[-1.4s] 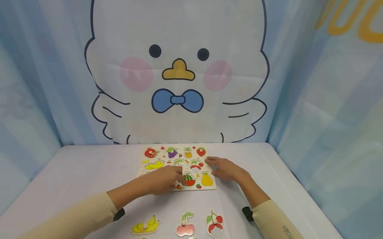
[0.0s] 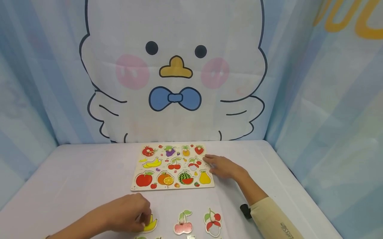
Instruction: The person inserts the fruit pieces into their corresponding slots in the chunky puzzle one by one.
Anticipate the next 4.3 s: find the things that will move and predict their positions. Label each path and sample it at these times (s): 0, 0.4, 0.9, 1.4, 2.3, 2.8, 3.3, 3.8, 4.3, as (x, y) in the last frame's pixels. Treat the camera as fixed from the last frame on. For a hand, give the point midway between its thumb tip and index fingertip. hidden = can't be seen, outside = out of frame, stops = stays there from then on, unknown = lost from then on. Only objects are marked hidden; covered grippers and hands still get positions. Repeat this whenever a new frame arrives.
yellow banana puzzle piece: (147, 225) (148, 225) (149, 220) (150, 209) (151, 184) (151, 172) (154, 166) (156, 164) (157, 163)
left hand: (149, 225) (149, 226) (149, 221) (151, 210) (153, 185) (153, 174) (155, 169) (156, 167) (157, 165)

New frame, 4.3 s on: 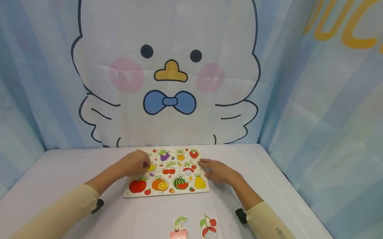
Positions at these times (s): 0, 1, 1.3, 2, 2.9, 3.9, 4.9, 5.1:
red cherry puzzle piece: (178, 230) (178, 230) (178, 230) (178, 230) (179, 233) (178, 231) (172, 202) (171, 194)
left hand: (151, 169) (152, 169) (152, 170) (161, 181) (182, 230) (182, 227) (176, 199) (174, 192)

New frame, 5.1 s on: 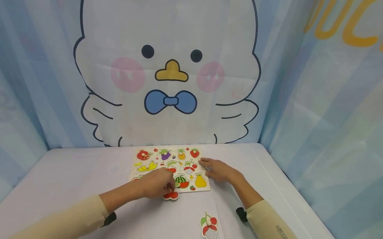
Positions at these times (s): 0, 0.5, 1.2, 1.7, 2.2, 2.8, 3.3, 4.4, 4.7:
red cherry puzzle piece: (172, 193) (169, 181) (170, 169) stops
left hand: (175, 191) (172, 179) (173, 167) (173, 166) (174, 167) (173, 167) (173, 168) (200, 202) (213, 222)

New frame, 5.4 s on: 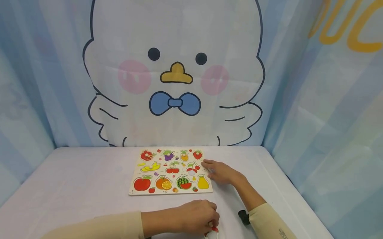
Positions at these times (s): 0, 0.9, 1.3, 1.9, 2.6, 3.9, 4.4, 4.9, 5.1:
red and white lychee puzzle piece: (212, 230) (209, 225) (204, 211) (199, 194) (194, 174) (195, 168) stops
left hand: (215, 227) (213, 220) (207, 209) (203, 192) (197, 172) (197, 167) stops

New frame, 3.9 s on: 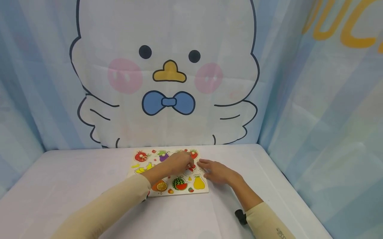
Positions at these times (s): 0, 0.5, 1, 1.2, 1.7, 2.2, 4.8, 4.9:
left hand: (193, 167) (193, 167) (192, 168) (192, 169) (188, 175) (178, 188) outside outside

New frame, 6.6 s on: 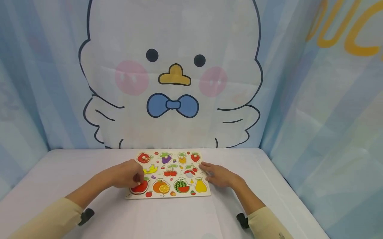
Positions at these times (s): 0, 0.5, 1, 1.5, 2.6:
left hand: (144, 185) (143, 187) (143, 187) (144, 189) (153, 213)

